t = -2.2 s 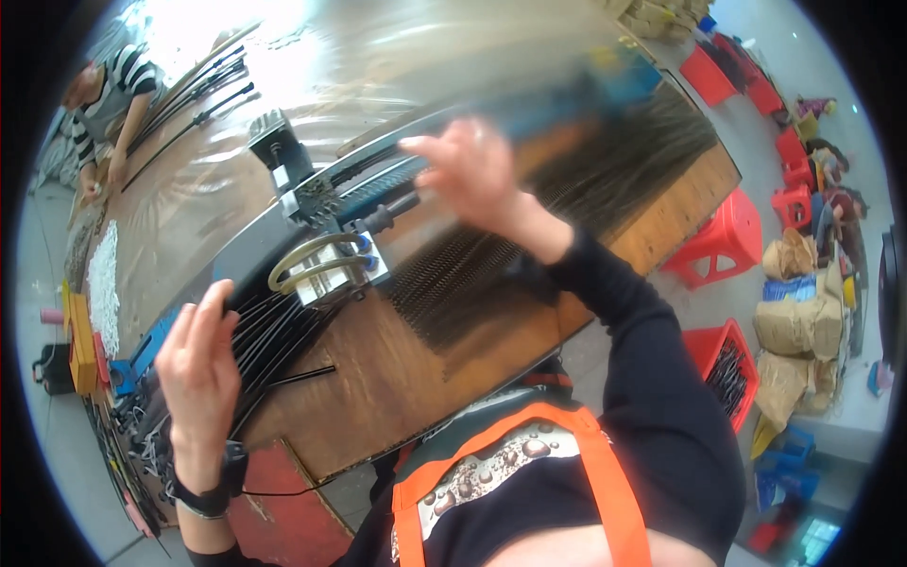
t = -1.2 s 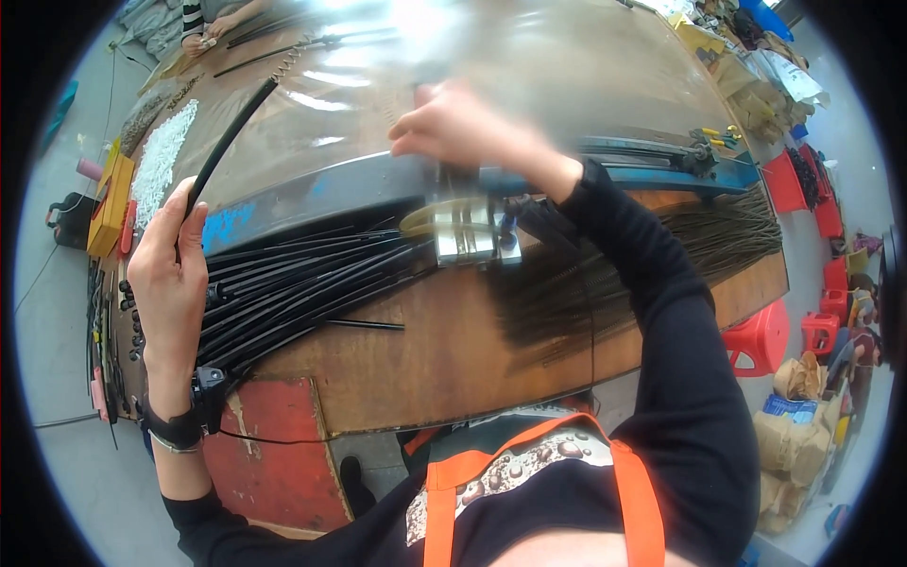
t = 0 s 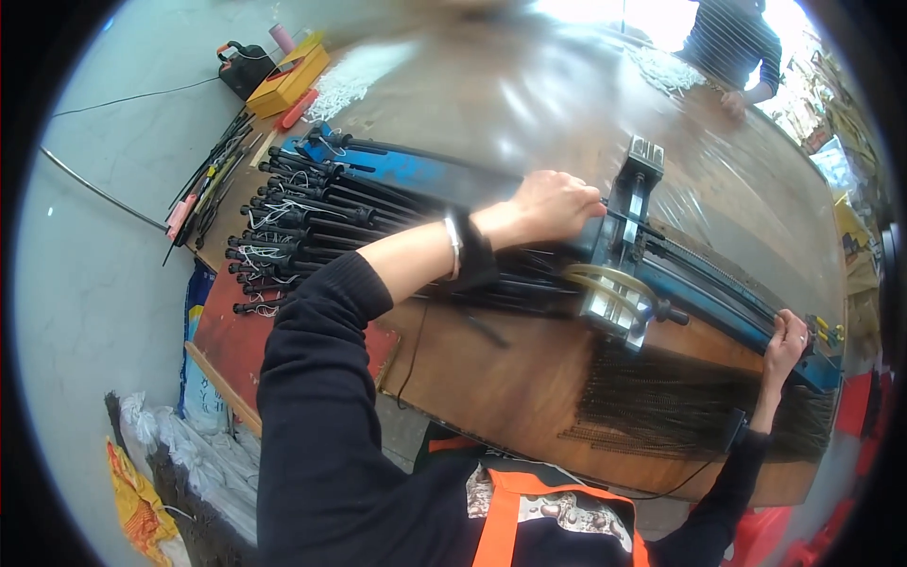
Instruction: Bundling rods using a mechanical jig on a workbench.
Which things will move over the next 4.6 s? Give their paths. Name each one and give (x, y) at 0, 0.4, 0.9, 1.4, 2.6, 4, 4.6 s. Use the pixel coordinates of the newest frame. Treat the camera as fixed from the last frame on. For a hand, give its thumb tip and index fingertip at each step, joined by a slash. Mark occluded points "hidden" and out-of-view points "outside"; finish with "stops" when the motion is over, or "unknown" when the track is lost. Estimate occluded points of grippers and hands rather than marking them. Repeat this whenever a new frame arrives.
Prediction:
black rod with end fittings: (503, 173) (516, 161) (536, 170) (510, 111) hidden hidden hidden
black rod with end fittings: hidden hidden hidden hidden (426, 311) (685, 250) (658, 200)
long thin coil spring: (723, 276) (706, 257) hidden hidden hidden hidden hidden
long thin coil spring: hidden hidden hidden hidden (643, 377) (751, 341) (740, 281)
left hand: (600, 210)/(579, 208) (593, 191)/(580, 191) (599, 193)/(583, 190) (565, 139)/(561, 134) (511, 344)/(536, 332) (697, 266)/(727, 265) (652, 207)/(687, 201)
right hand: (781, 319)/(782, 315) (731, 322)/(738, 299) (682, 312)/(688, 293) (603, 363)/(621, 345) (592, 364)/(592, 356) (761, 314)/(784, 298) (719, 310)/(733, 282)

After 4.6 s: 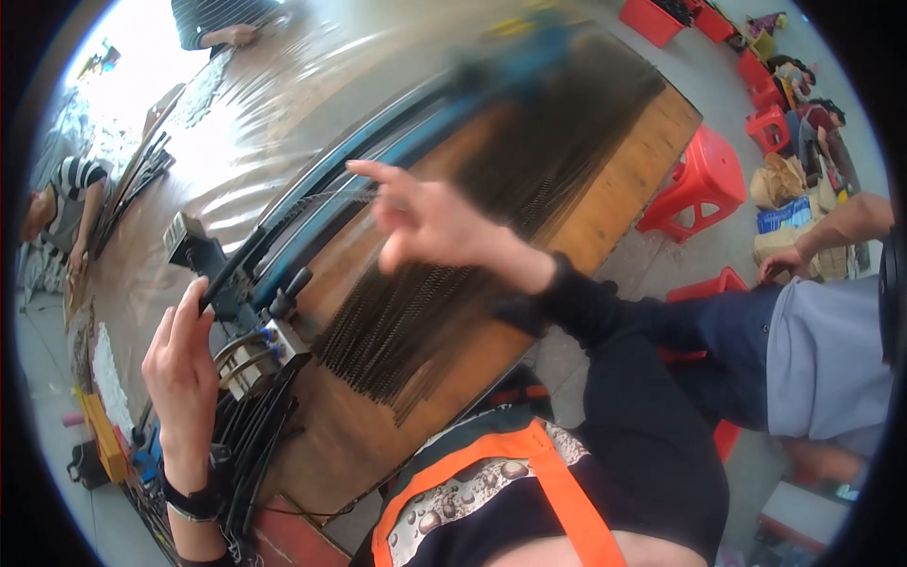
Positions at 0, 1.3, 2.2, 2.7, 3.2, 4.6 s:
black rod with end fittings: (196, 315) (126, 464) (169, 403) (180, 387) (185, 367) (137, 345)
long thin coil spring: (347, 194) (92, 278) (346, 179) (375, 166) (320, 214) hidden
left hand: (207, 314)/(207, 273) (123, 460)/(112, 448) (196, 361)/(196, 359) (227, 323)/(224, 337) (229, 310)/(228, 317) (240, 406)/(236, 410)
right hand: (364, 244)/(345, 204) (198, 304)/(192, 295) (425, 110)/(423, 109) (456, 113)/(456, 107) (418, 196)/(391, 182) (383, 355)/(370, 340)

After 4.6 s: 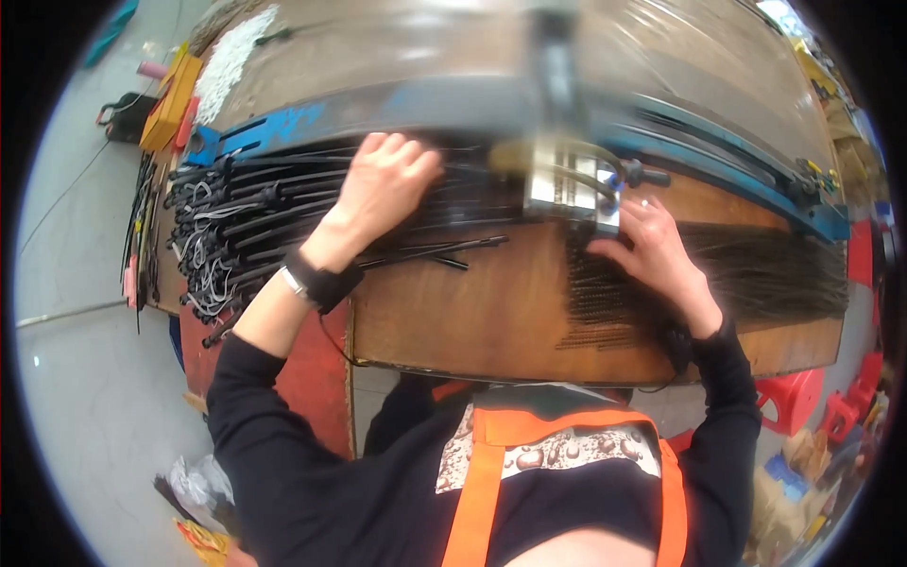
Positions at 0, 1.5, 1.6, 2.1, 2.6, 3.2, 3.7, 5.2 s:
black rod with end fittings: (371, 170) (598, 95) (590, 89) (598, 80) (514, 78) (490, 108) (309, 22) (379, 100)
long thin coil spring: hidden (729, 182) (721, 169) (729, 163) (697, 139) (638, 153) outside (688, 128)
left hand: (432, 162)/(425, 162) (619, 131)/(657, 118) (614, 112)/(654, 97) (598, 99)/(636, 87) (488, 88)/(535, 63) (469, 109)/(535, 83) (320, 17)/outside (496, 96)/(487, 95)
right hand: (608, 249)/(615, 229) (709, 181)/(730, 154) (713, 169)/(733, 141) (715, 154)/(730, 133) (678, 144)/(691, 125) (634, 158)/(646, 127) (599, 64)/(590, 56) (764, 168)/(766, 168)

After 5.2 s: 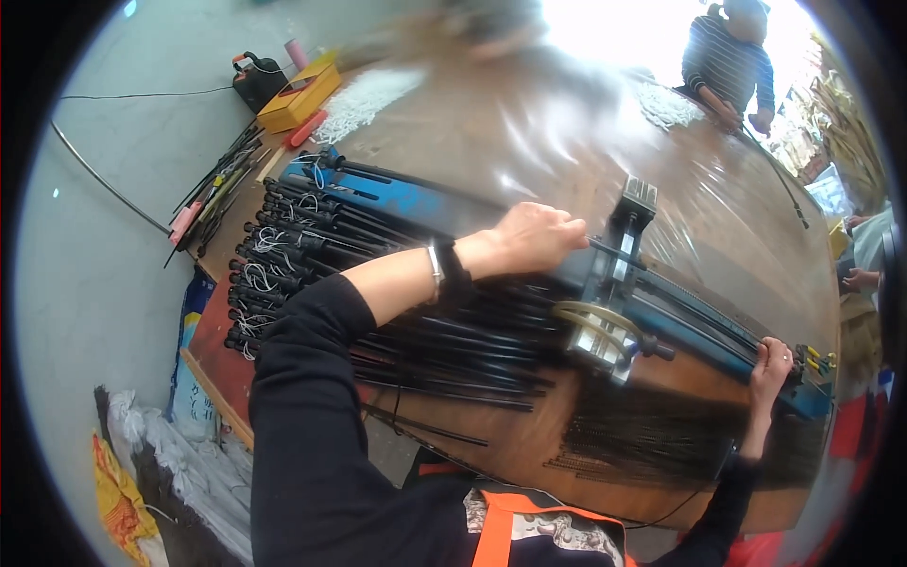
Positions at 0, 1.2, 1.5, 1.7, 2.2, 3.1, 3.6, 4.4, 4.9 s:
black rod with end fittings: (489, 206) (525, 201) (529, 199) (560, 210) (504, 183) (542, 161) (562, 150) stops
black rod with end fittings: hidden hidden hidden hidden hidden (456, 269) (508, 266) (538, 329) (625, 292)
long thin coil spring: (709, 305) (685, 275) hidden hidden hidden hidden hidden hidden hidden
long thin coil spring: hidden hidden hidden hidden hidden hidden (668, 381) (679, 388) (717, 350)
left hand: (576, 242)/(569, 239) (595, 229)/(584, 226) (600, 227)/(589, 223) (593, 224)/(589, 220) (520, 206)/(530, 195) (506, 303)/(508, 294) (522, 296)/(542, 285) (549, 341)/(574, 327) (623, 308)/(642, 303)
right hand: (763, 344)/(765, 344) (699, 350)/(705, 334) (674, 342)/(682, 321) (660, 333)/(666, 318) (593, 389)/(606, 371) (605, 392)/(608, 385) (623, 365)/(626, 361) (642, 369)/(653, 348) (709, 349)/(728, 332)

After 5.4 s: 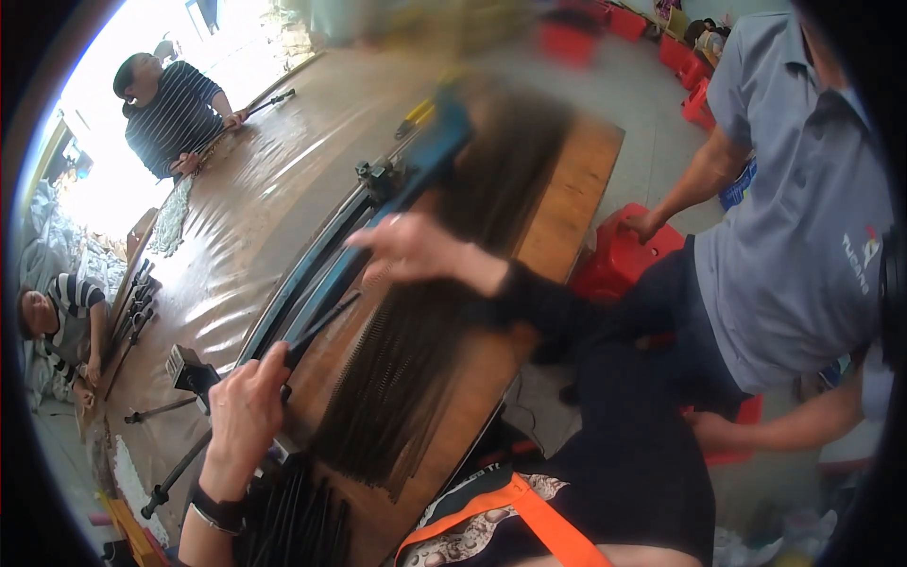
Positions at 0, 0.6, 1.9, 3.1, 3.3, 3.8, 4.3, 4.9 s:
black rod with end fittings: (244, 397) (204, 439) (224, 522) (167, 556) (172, 564) (170, 560) (198, 517) (204, 512)
long thin coil spring: (371, 276) (331, 276) (303, 425) (133, 436) (134, 449) (157, 456) (304, 313) (321, 299)
left hand: (270, 375)/(275, 349) (246, 399)/(243, 378) (253, 495)/(243, 476) (162, 549)/(153, 543) (168, 559)/(157, 552) (168, 558)/(155, 549) (214, 485)/(211, 476) (224, 458)/(221, 464)
right hand: (373, 265)/(359, 246) (344, 270)/(337, 253) (295, 421)/(288, 413) (196, 427)/(193, 426) (194, 437)/(189, 434) (217, 449)/(217, 443) (345, 254)/(343, 251) (367, 249)/(372, 245)

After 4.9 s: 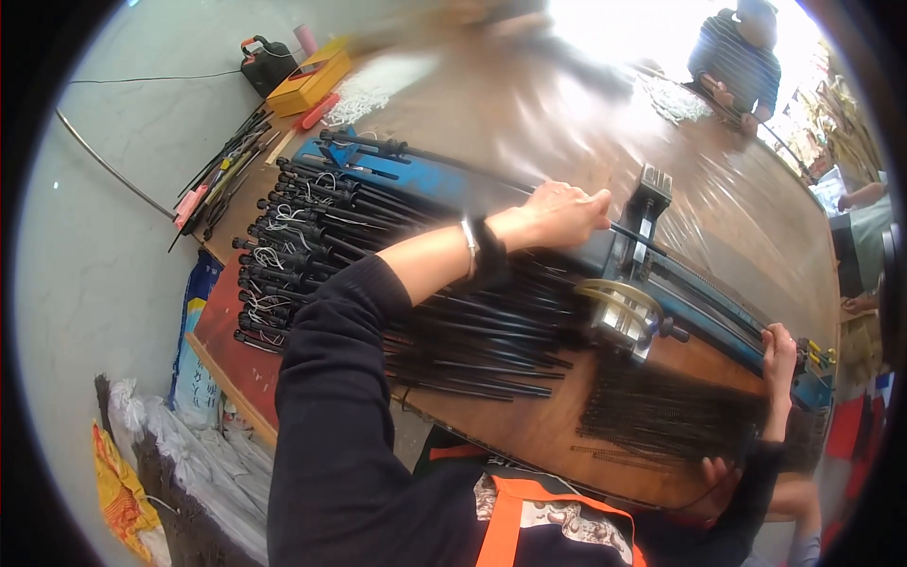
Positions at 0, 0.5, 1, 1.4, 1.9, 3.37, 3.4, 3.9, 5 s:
black rod with end fittings: (517, 187) (527, 189) (504, 186) (490, 179) (490, 183) hidden hidden (581, 101) (581, 101)
black rod with end fittings: hidden hidden hidden hidden hidden (516, 323) (523, 315) (688, 253) (599, 238)
long thin coil spring: hidden hidden hidden hidden hidden (631, 356) (625, 355) (748, 330) (698, 316)
left hand: (605, 221)/(590, 214) (615, 230)/(603, 226) (604, 216)/(597, 215) (607, 207)/(595, 202) (605, 211)/(597, 207) (562, 355)/(559, 354) (563, 347)/(570, 343) (691, 276)/(724, 280) (619, 263)/(652, 258)
right hand: (769, 332)/(771, 334) (769, 330)/(771, 330) (765, 327)/(768, 315) (705, 337)/(711, 321) (669, 329)/(675, 312) (592, 378)/(594, 341) (595, 369)/(600, 333) (755, 337)/(771, 324) (692, 310)/(707, 292)

